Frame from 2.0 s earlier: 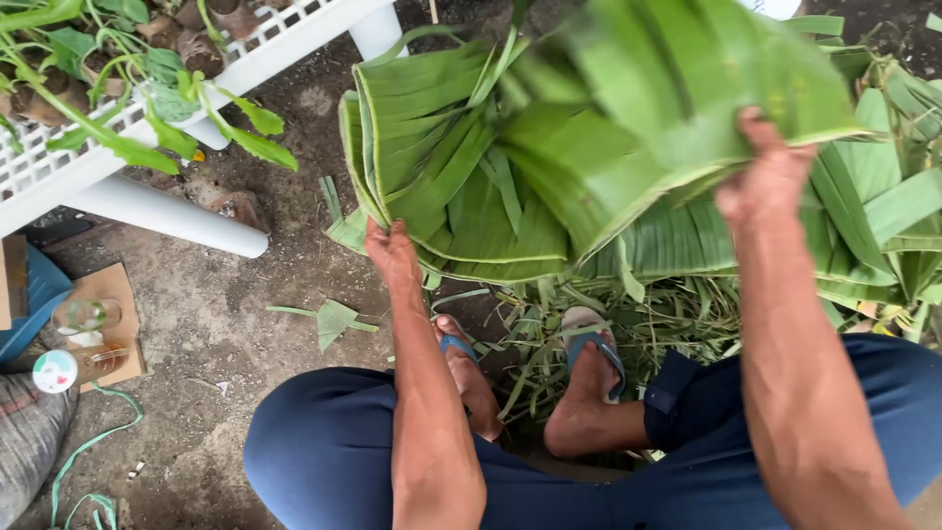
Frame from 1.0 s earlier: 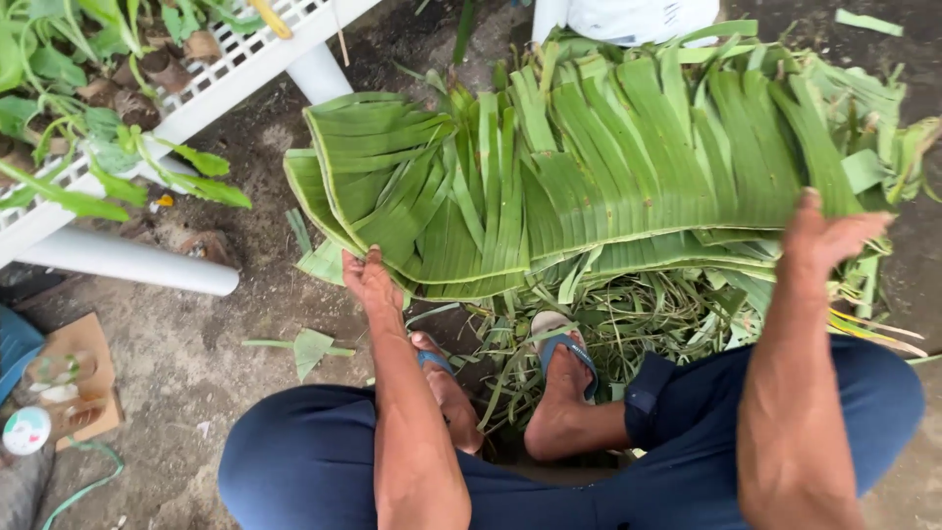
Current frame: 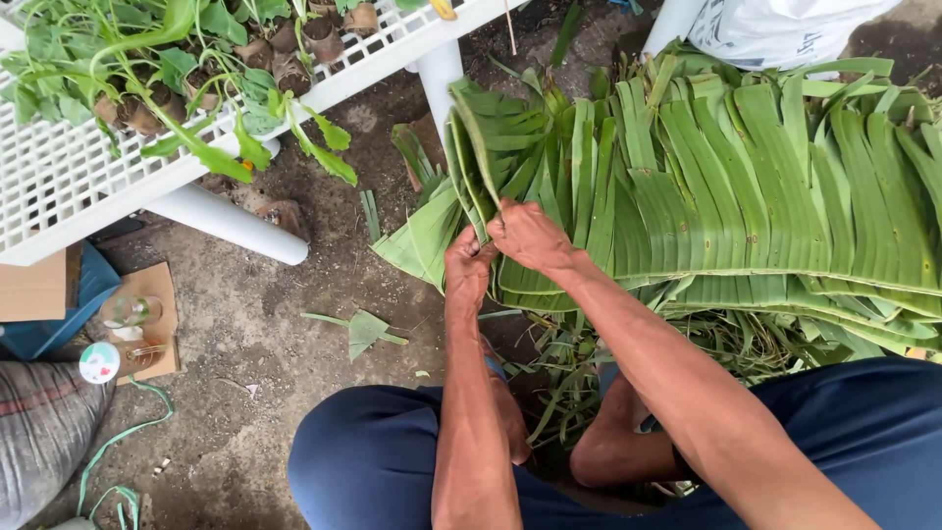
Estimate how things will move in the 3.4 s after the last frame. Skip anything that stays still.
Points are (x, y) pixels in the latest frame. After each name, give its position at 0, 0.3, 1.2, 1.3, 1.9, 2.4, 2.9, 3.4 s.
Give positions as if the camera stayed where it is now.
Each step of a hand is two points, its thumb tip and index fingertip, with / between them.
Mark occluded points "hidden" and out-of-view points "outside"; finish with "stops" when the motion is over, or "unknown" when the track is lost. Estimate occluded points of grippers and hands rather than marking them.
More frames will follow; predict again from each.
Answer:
stack of long banana leaves: (692, 199) (705, 203) (709, 192) (708, 195) (788, 201) (751, 220) (766, 193) (781, 195)
left hand: (508, 241)/(492, 210) (466, 232)/(455, 214) (479, 200)/(468, 222) (484, 189)/(474, 198) (725, 170)/(754, 146) (687, 297)/(677, 238) (625, 291)/(657, 251) (598, 303)/(633, 263)
right hand: (494, 230)/(501, 228) (545, 198)/(544, 199) outside outside (873, 218)/(891, 181) (868, 235)/(881, 227) outside outside

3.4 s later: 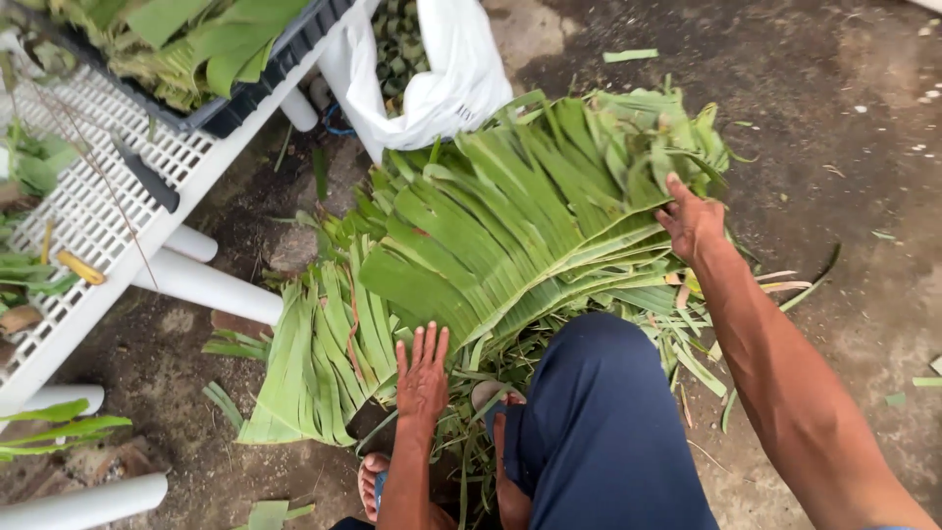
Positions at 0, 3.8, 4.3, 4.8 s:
stack of long banana leaves: (515, 221) (548, 221) stops
left hand: (438, 377)/(445, 329) (527, 293)/(499, 254) (487, 300)/(404, 200) (348, 389)/(323, 323)

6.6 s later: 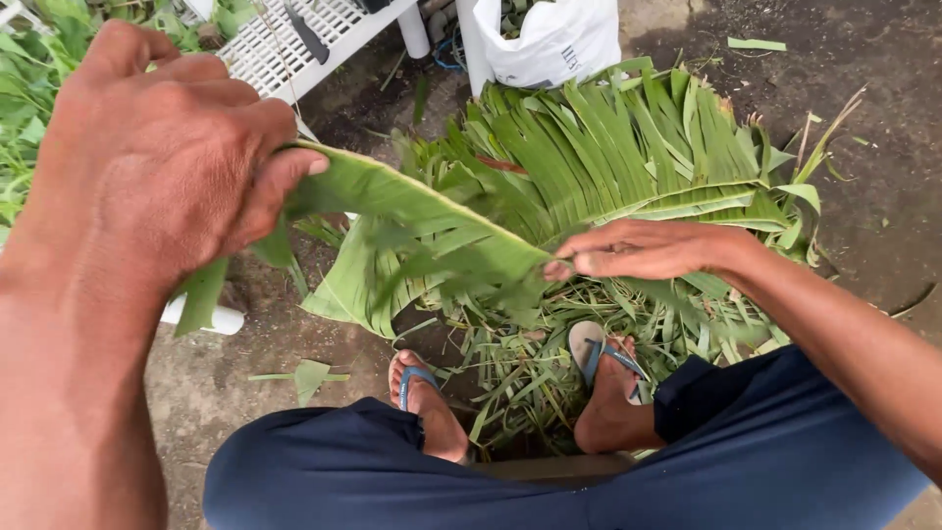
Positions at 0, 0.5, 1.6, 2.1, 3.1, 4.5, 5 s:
ragged banana leaf with thin rib: (442, 236) (419, 284) (461, 236) (602, 172) (441, 131) (446, 231) (442, 231)
left hand: (306, 149)/(256, 166) (311, 185)/(263, 202) (282, 233)/(265, 249) (377, 249)/(356, 254) (186, 224)/(184, 234) (447, 282)/(442, 287) (454, 281)/(451, 276)
right hand: (585, 268)/(546, 277) (573, 326)/(542, 300) (640, 180)/(635, 212) unknown

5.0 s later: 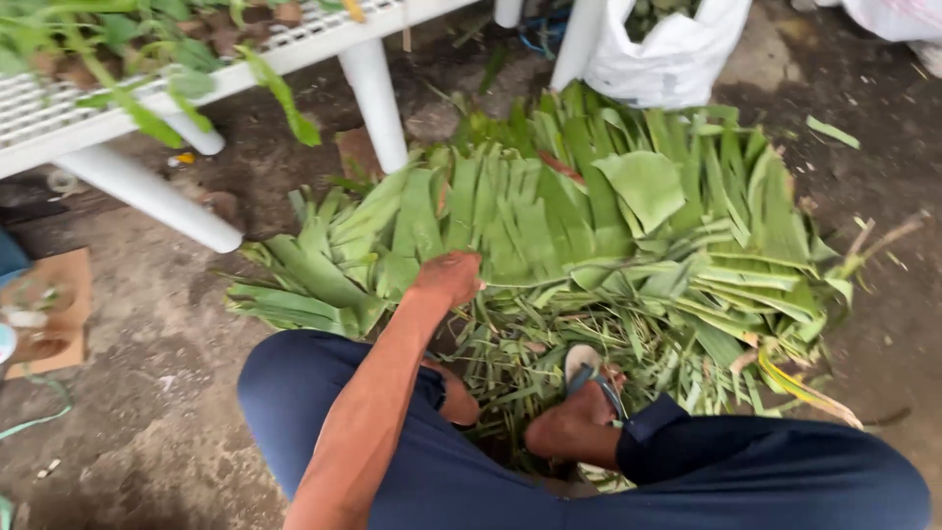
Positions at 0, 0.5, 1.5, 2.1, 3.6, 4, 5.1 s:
ragged banana leaf with thin rib: (478, 228) (489, 228) (518, 248) (506, 232) (501, 157) (481, 217) (412, 244)
pale green squarish banana leaf piece: (642, 188) (640, 191) (649, 188) (661, 226) (740, 101) (637, 257) (528, 246)
left hand: (476, 283)/(472, 275) (506, 293)/(503, 290) (453, 259)/(455, 260) (409, 236)/(404, 247) (372, 161)/(383, 146) (388, 248)/(388, 252) (506, 279)/(500, 264)
right hand: (810, 125)/(809, 115) (662, 229)/(656, 242) (675, 213)/(673, 220) (705, 223)/(707, 226) (728, 136)/(730, 157) (631, 277)/(625, 280) (582, 290)/(581, 279)

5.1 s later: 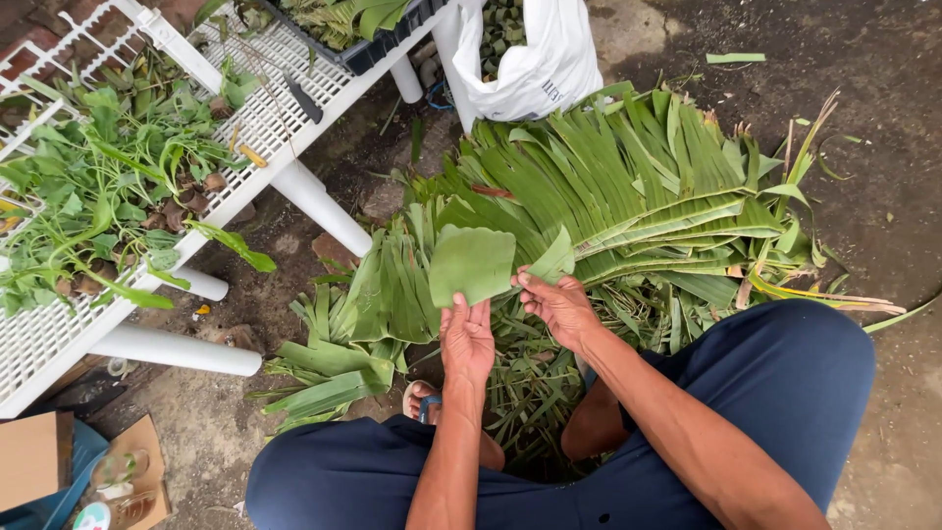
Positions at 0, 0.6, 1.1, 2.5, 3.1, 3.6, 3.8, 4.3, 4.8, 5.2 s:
pale green squarish banana leaf piece: (473, 265) (473, 248) (447, 245) (499, 252) (502, 254) (508, 257) (486, 257) (497, 257) (498, 245) (483, 248)
left hand: (460, 299)/(456, 289) (461, 294)/(456, 284) (443, 284)/(443, 275) (481, 287)/(474, 274) (486, 286)/(480, 274) (488, 291)/(483, 278) (477, 294)/(473, 282) (487, 292)/(482, 280) (484, 281)/(486, 266) (473, 288)/(473, 273)
right hand: (520, 283)/(519, 274) (524, 285)/(521, 276) (545, 266)/(545, 263) (524, 286)/(529, 285) (528, 286)/(538, 290) (544, 245)/(546, 234) (596, 223)/(590, 224) (536, 264)/(535, 273) (557, 258)/(558, 258) (592, 233)/(593, 235)

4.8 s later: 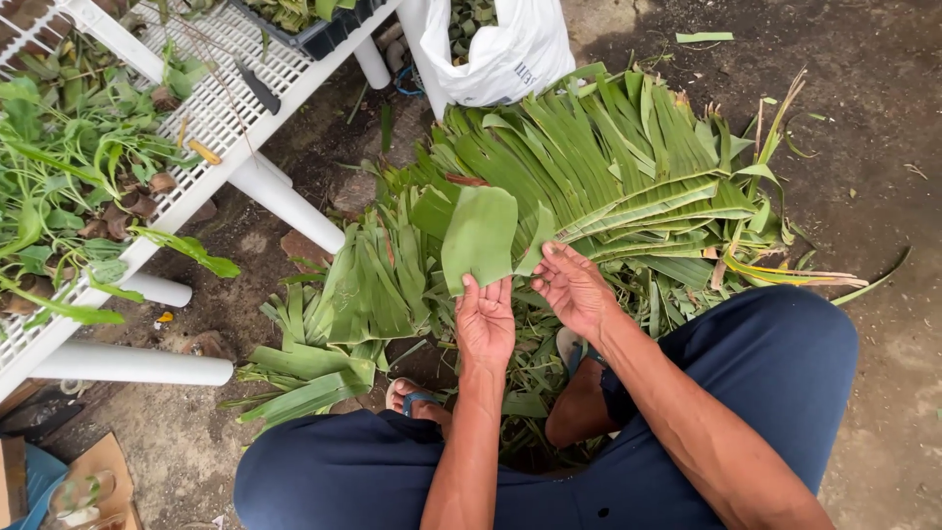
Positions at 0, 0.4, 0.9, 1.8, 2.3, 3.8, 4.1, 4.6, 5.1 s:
pale green squarish banana leaf piece: (480, 238) (464, 242) (493, 237) (514, 241) (507, 245) (441, 258) (422, 260) (469, 258) (489, 251)
left hand: (467, 277)/(468, 260) (455, 284)/(455, 269) (482, 288)/(478, 275) (491, 289)/(488, 277) (481, 287)/(479, 273) (445, 291)/(448, 275) (427, 293)/(433, 274) (464, 292)/(464, 274) (477, 288)/(476, 271)
right hand: (541, 251)/(542, 249) (576, 223)/(577, 225) (533, 263)/(526, 253) (524, 270)/(524, 261) (520, 273)/(520, 268) (596, 237)/(579, 235) (518, 271)/(510, 291) (517, 262)/(521, 273) (553, 240)/(554, 256)

